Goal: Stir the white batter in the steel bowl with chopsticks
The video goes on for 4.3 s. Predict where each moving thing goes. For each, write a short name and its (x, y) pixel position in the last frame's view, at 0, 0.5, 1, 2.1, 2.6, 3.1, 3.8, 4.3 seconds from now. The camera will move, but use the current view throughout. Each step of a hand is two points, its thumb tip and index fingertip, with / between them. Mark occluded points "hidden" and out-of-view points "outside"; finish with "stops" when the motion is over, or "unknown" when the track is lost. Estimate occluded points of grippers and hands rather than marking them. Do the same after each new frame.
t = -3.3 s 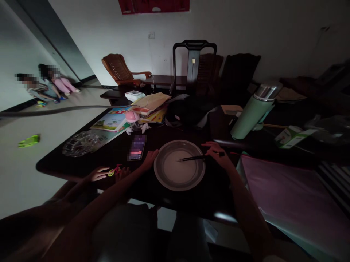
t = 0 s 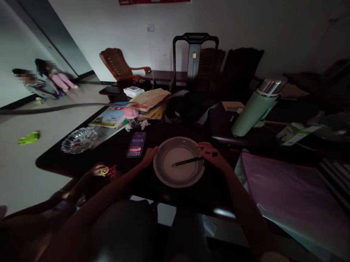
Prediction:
pair of black chopsticks: (195, 159) (197, 156) (202, 154) (202, 160) (197, 161) (195, 157) (203, 159) (197, 159)

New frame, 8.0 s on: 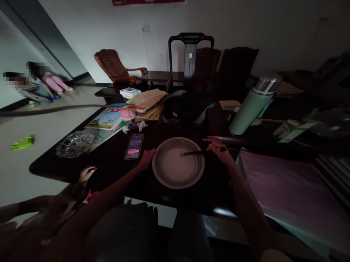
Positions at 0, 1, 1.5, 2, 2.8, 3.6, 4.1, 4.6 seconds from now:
pair of black chopsticks: (202, 152) (203, 157) (199, 159) (194, 157) (194, 159) (199, 160) (198, 156) (202, 153)
right hand: (208, 146)/(206, 152) (209, 146)/(208, 154) (205, 150)/(204, 156) (201, 152)/(200, 156) (202, 152)/(200, 156) (206, 148)/(204, 156) (205, 148)/(203, 155) (208, 147)/(206, 153)

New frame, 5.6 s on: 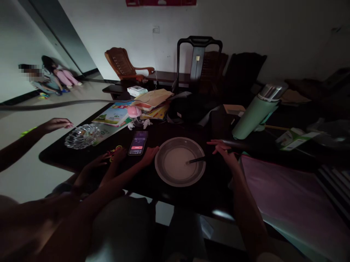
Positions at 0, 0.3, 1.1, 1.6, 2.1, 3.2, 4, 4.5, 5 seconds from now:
pair of black chopsticks: (205, 157) (201, 154) (197, 158) (202, 154) (204, 155) (196, 157) (196, 157) (200, 154) (205, 156)
left hand: (138, 153)/(150, 156) (132, 153)/(148, 156) (159, 147)/(156, 155) stops
right hand: (212, 147)/(210, 155) (209, 148)/(206, 154) (204, 151)/(202, 156) (208, 148)/(206, 154) (212, 146)/(209, 154) (203, 152)/(201, 155) (204, 151)/(202, 155) (207, 149)/(205, 154) (211, 147)/(208, 155)

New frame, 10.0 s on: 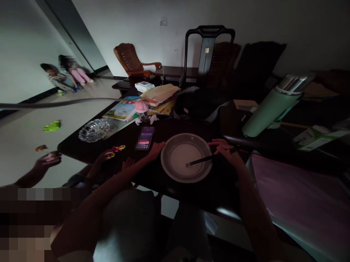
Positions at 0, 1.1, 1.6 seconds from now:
pair of black chopsticks: (211, 157) (211, 150) (212, 154)

